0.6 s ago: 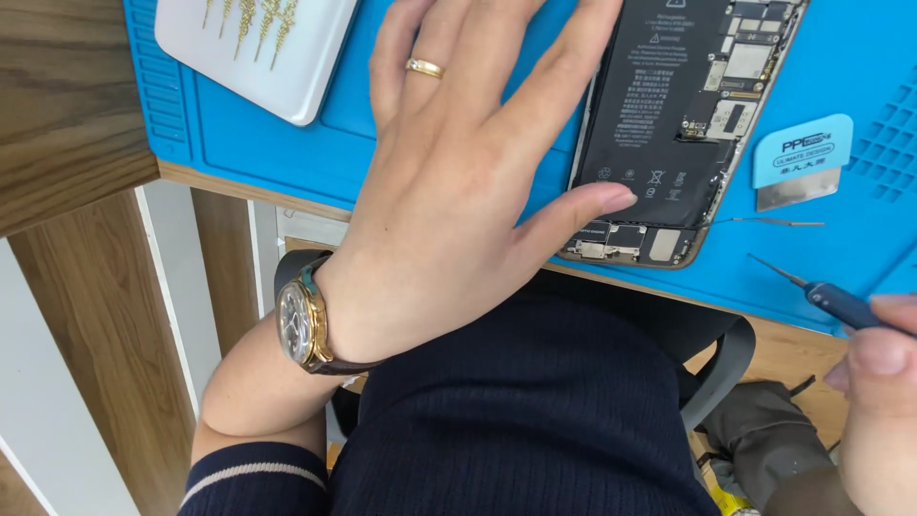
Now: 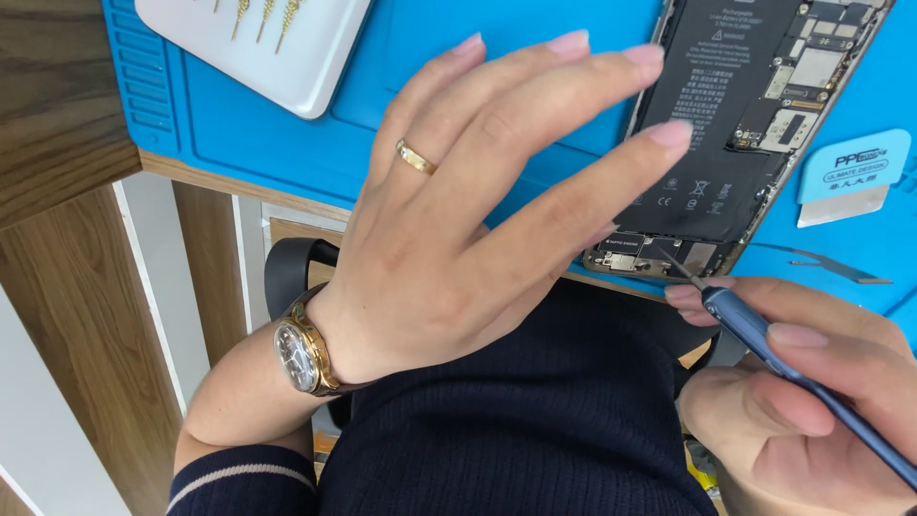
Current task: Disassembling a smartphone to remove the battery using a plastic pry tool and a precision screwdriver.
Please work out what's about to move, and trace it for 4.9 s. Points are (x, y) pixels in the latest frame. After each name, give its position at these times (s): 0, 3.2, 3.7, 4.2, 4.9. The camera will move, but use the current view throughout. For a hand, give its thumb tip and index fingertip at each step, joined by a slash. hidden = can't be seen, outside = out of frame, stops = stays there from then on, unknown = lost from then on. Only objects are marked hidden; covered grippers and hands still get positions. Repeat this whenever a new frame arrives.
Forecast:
blue precision screwdriver: (759, 334) (786, 324) (794, 367) (737, 331) (699, 324)
left hand: (597, 154)/(668, 140) (641, 235)/(635, 242) (648, 216)/(635, 254) (640, 253)/(604, 250) (604, 232)/(604, 255)
right hand: (783, 357)/(792, 338) (792, 404)/(770, 355) (790, 480)/(809, 375) (732, 376)/(759, 350) (739, 389)/(705, 323)

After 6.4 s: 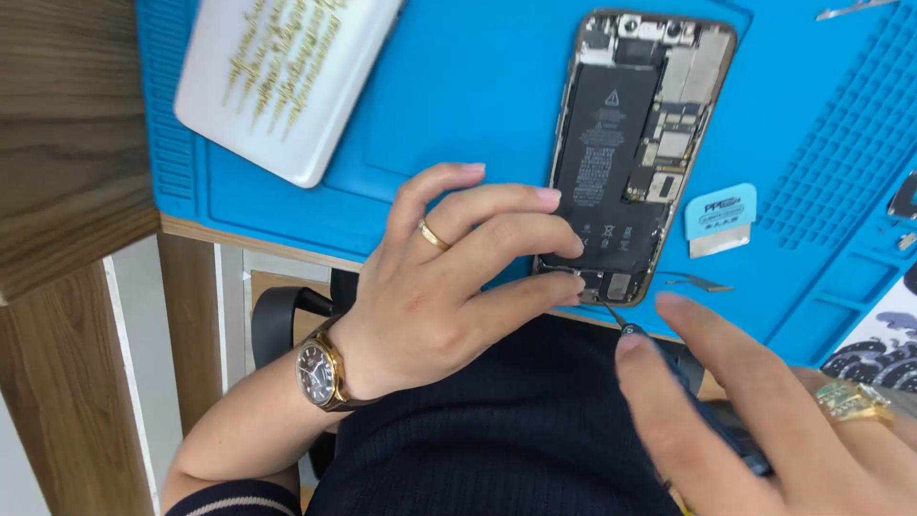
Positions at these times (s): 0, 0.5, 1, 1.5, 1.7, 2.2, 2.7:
blue precision screwdriver: (648, 351) (658, 344) (691, 365) (807, 375) (707, 348) (673, 339) (674, 343)
left hand: (573, 273)/(571, 285) (584, 287)/(578, 294) (645, 301)/(658, 301) (748, 222)/(746, 220) (671, 219)/(675, 223) (582, 238)/(594, 248) (639, 279)/(633, 280)
right hand: (640, 410)/(630, 346) (671, 419)/(665, 362) (705, 448)/(710, 380) (820, 395)/(834, 380) (705, 363)/(740, 356) (676, 357)/(703, 347) (670, 362)/(699, 353)

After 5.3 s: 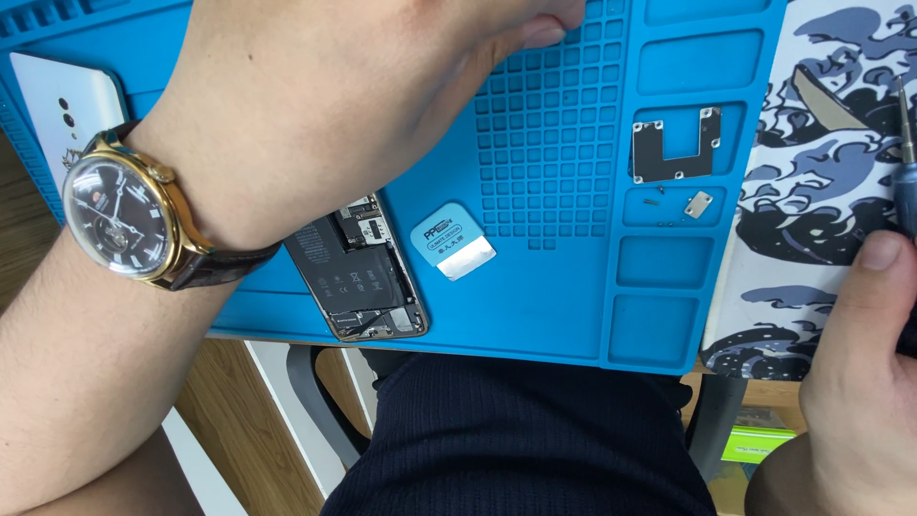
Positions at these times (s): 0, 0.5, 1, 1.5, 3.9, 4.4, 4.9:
small dark metal bracket: hidden hidden hidden hidden (359, 349) outside hidden

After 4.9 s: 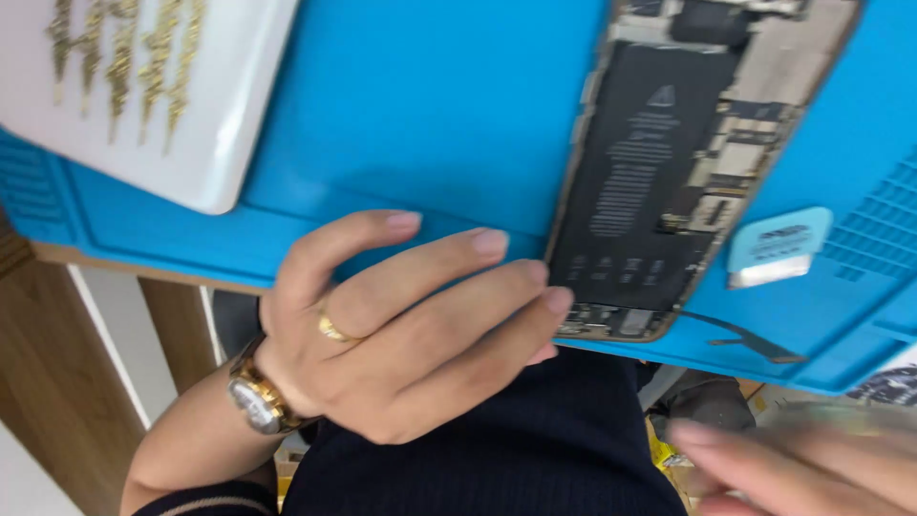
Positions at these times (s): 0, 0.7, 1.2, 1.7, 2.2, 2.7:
left hand: (556, 344)/(569, 299) (434, 363)/(457, 333) (387, 359)/(435, 312) (465, 338)/(486, 276) (532, 286)/(538, 241) (468, 307)/(524, 212)
right hand: (708, 487)/(673, 422) (639, 350)/(659, 343) (624, 336)/(631, 316) (640, 350)/(659, 358) (634, 376)/(600, 314) (592, 334)/(593, 308)

